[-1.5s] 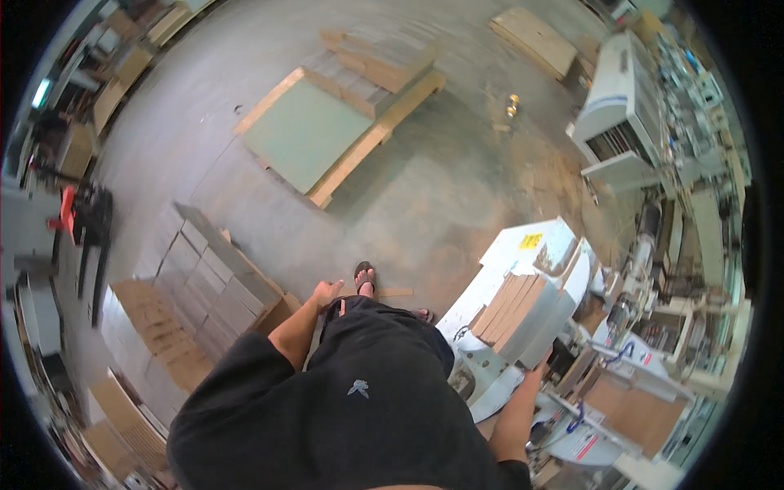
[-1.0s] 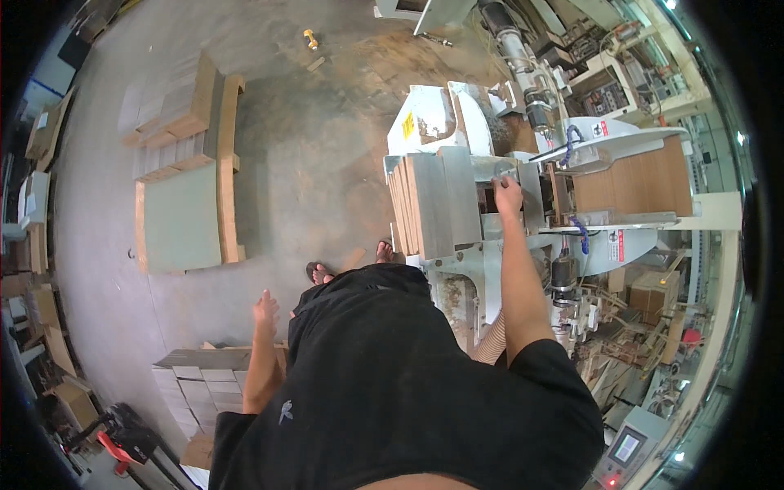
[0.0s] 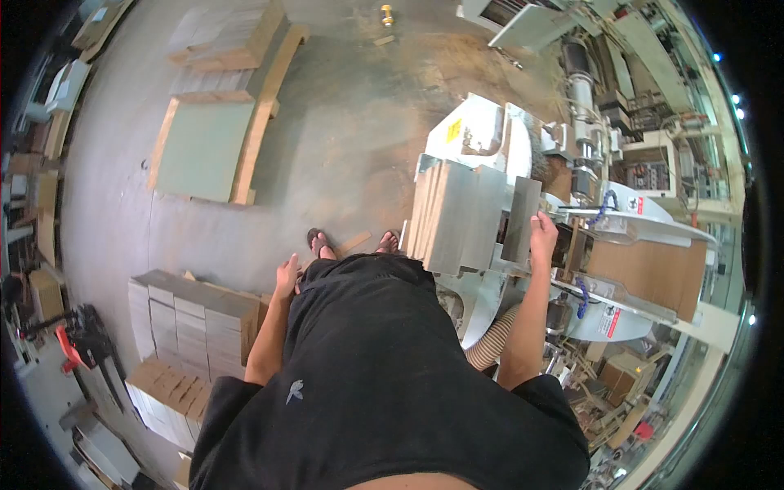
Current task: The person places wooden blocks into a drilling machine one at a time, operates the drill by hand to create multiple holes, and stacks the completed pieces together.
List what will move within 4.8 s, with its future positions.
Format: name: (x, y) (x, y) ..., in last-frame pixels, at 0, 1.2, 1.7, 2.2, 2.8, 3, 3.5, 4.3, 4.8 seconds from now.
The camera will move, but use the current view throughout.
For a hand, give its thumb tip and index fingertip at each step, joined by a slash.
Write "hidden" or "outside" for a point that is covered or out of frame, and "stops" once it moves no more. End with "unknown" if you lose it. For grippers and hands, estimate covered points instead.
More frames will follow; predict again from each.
grey wooden board: hidden hidden hidden (551, 236) (539, 234) (531, 219) (494, 218) stops
left hand: (294, 255)/(294, 260) (266, 290)/(275, 295) (277, 282)/(287, 287) (287, 269)/(289, 275) (289, 271)/(293, 280) (282, 268)/(289, 279) (267, 240)/(268, 246) (279, 250)/(279, 256) (272, 247)/(273, 252)
right hand: (534, 217)/(536, 212) (533, 216)/(532, 224) (545, 204)/(539, 213) (546, 223)/(549, 227) (541, 238)/(545, 239) (537, 224)/(537, 220) (525, 216)/(525, 212) (682, 258)/(679, 264) (545, 222)/(545, 226)

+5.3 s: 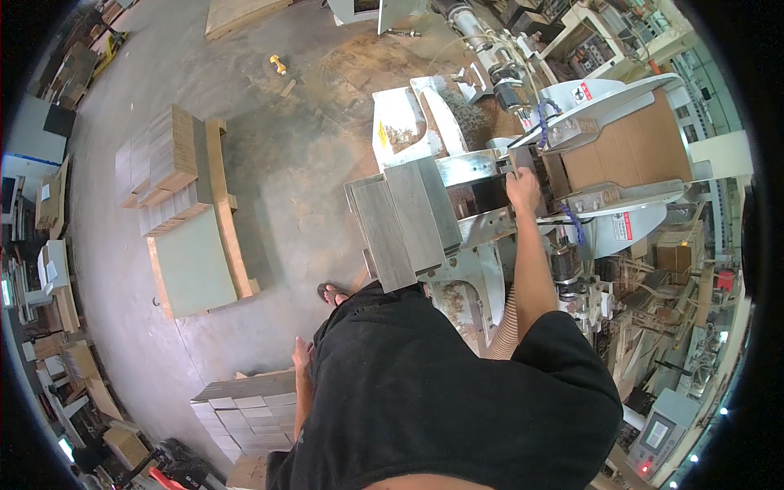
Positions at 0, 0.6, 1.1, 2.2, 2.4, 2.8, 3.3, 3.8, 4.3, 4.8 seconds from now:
grey wooden board: (528, 180) (491, 180) (444, 188) hidden hidden hidden hidden hidden hidden hidden
grey wooden board: hidden hidden hidden hidden hidden hidden (536, 180) (517, 185) (476, 189) hidden
left hand: (291, 336)/(304, 339) (295, 328)/(306, 332) (296, 319)/(304, 324) (298, 315)/(304, 321) (303, 314)/(308, 320) (304, 312)/(306, 316) (301, 319)/(305, 323) (306, 325)/(309, 330) (304, 320)/(314, 326) (292, 321)/(300, 325)
right hand: (511, 174)/(519, 173) (498, 177)/(502, 178) (464, 187)/(463, 184) (491, 200)/(489, 196) (495, 202)/(493, 199) (495, 194)/(493, 192) (511, 178)/(518, 175) (520, 173)/(522, 173) (485, 180)/(489, 175) (466, 205)/(467, 199)

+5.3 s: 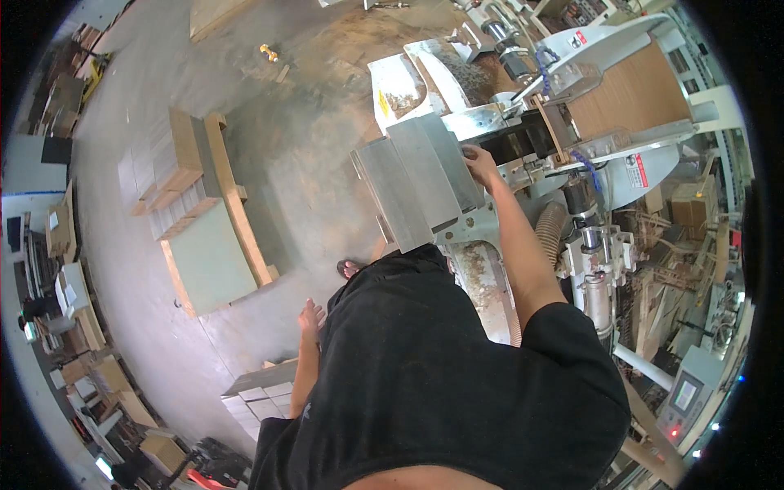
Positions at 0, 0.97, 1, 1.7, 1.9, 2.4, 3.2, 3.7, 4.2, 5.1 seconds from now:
grey wooden board: hidden hidden hidden (518, 136) (512, 140) (461, 156) (466, 156) (456, 159) stops
left hand: (307, 297)/(313, 301) (369, 197)/(386, 190) (369, 196)/(385, 192) (343, 324)/(336, 331) (341, 321)/(344, 333) (321, 289)/(327, 295) (318, 291)/(327, 296) (369, 184)/(395, 181) (362, 178)/(387, 183) (394, 121)/(396, 138)
right hand: (457, 155)/(461, 149) (443, 148)/(443, 138) (443, 148)/(441, 139) (523, 135)/(532, 130) (519, 137)/(523, 138) (469, 146)/(470, 141) (480, 145)/(467, 156) (474, 144)/(449, 155) (474, 153)/(453, 166) (456, 230)/(434, 201)

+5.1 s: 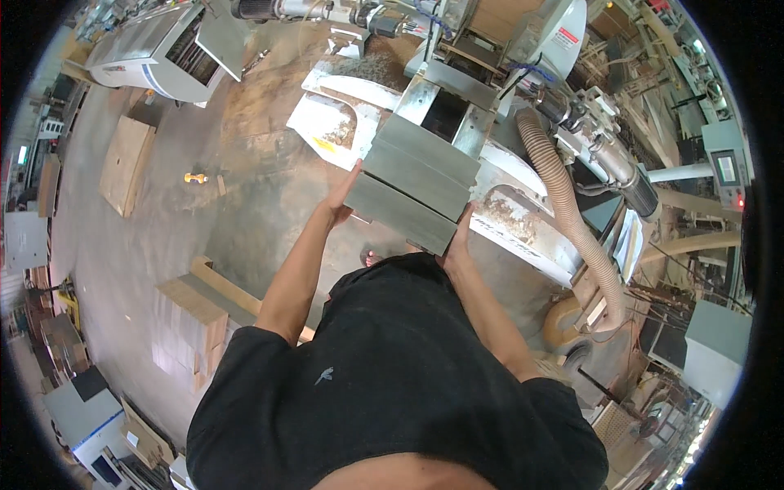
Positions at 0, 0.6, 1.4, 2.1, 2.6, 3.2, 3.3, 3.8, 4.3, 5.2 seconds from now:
grey wooden board: (461, 85) (461, 85) (461, 85) (446, 97) (428, 149) (423, 156) (423, 156) hidden hidden hidden
grey wooden board: hidden hidden hidden hidden hidden (445, 106) (447, 106) (418, 162) stops
grey wooden board: hidden hidden hidden hidden hidden (478, 66) (478, 66) (478, 66) (443, 108) (429, 142)
left hand: (358, 159)/(367, 168) (369, 122)/(371, 137) (380, 104)/(393, 136) (288, 201)/(310, 194) (352, 228)/(376, 206) (354, 236)/(379, 212) (356, 233)/(379, 211) (354, 233)/(372, 212) (359, 229)/(375, 210) (355, 235)/(369, 216)
right hand: (475, 203)/(438, 193) (488, 175)/(452, 172) (491, 162)/(448, 162) (443, 121)/(441, 94) (418, 131)/(407, 132) (453, 79)/(426, 104) (447, 89)/(434, 107) (426, 112)/(430, 96) (439, 109)/(436, 106) (425, 147)/(425, 146)

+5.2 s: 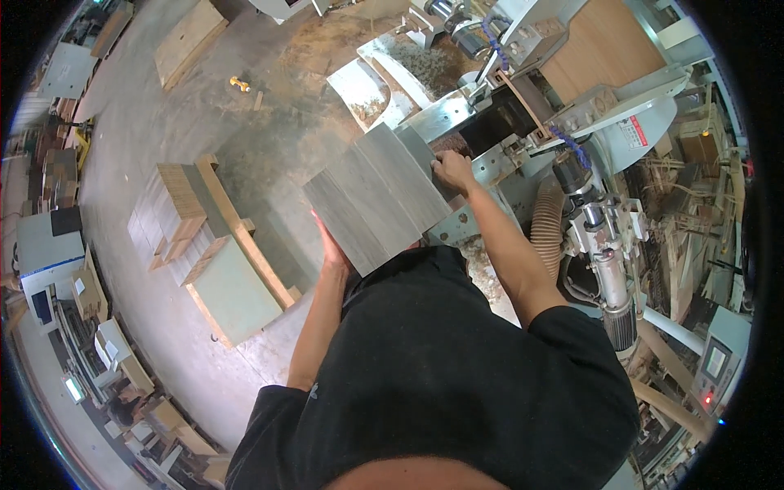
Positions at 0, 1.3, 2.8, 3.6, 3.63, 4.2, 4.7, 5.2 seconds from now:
grey wooden board: hidden hidden hidden hidden hidden hidden (518, 107) (486, 125)
left hand: (309, 213)/(341, 201) (338, 274)/(340, 284) (308, 280)/(319, 285) (325, 274)/(332, 282) (325, 272)/(332, 280) (327, 278)/(330, 281) (334, 269)/(339, 277) (325, 254)/(330, 257)
right hand: (433, 162)/(435, 161) (490, 120)/(495, 116) (467, 146)/(463, 149) (467, 156)/(461, 158) (465, 157)/(460, 158) (447, 174)/(454, 166) (492, 129)/(503, 122) (495, 128)/(503, 125)

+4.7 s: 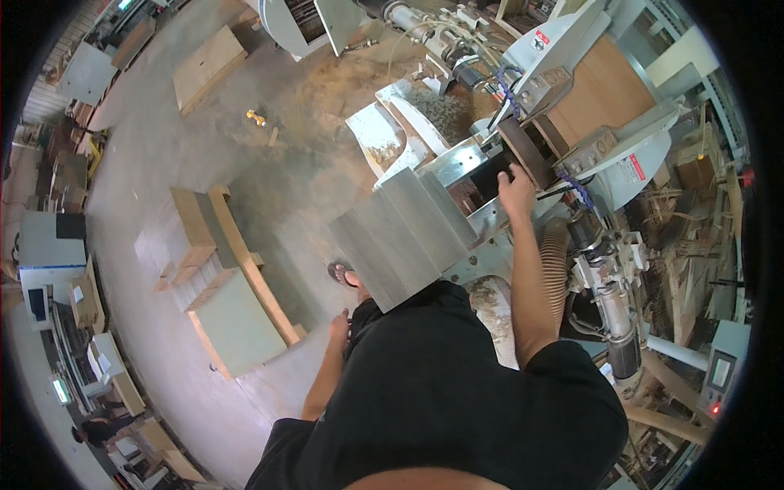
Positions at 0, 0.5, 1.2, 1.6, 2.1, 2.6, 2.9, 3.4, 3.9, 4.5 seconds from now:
grey wooden board: (527, 153) (497, 171) (447, 210) (447, 210) (447, 210) (447, 210) (447, 210) (447, 210) (447, 210) hidden
grey wooden board: hidden hidden hidden hidden hidden hidden hidden (526, 152) (501, 163) (450, 198)
left hand: (345, 308)/(349, 316) (338, 292)/(342, 296) (333, 306)/(334, 310) (302, 276)/(303, 277) (278, 225)/(284, 231) (304, 254)/(319, 257) (327, 240)/(353, 232) (321, 235)/(352, 229) (331, 268)/(357, 265) (353, 251)/(367, 252)
right hand: (503, 174)/(513, 167) (505, 173)/(512, 170) (464, 207)/(463, 203) (478, 208)/(479, 205) (475, 201)/(476, 198) (468, 206)/(469, 201) (475, 211)/(473, 208) (482, 206)/(480, 206) (504, 168)/(513, 163) (452, 193)/(452, 188)

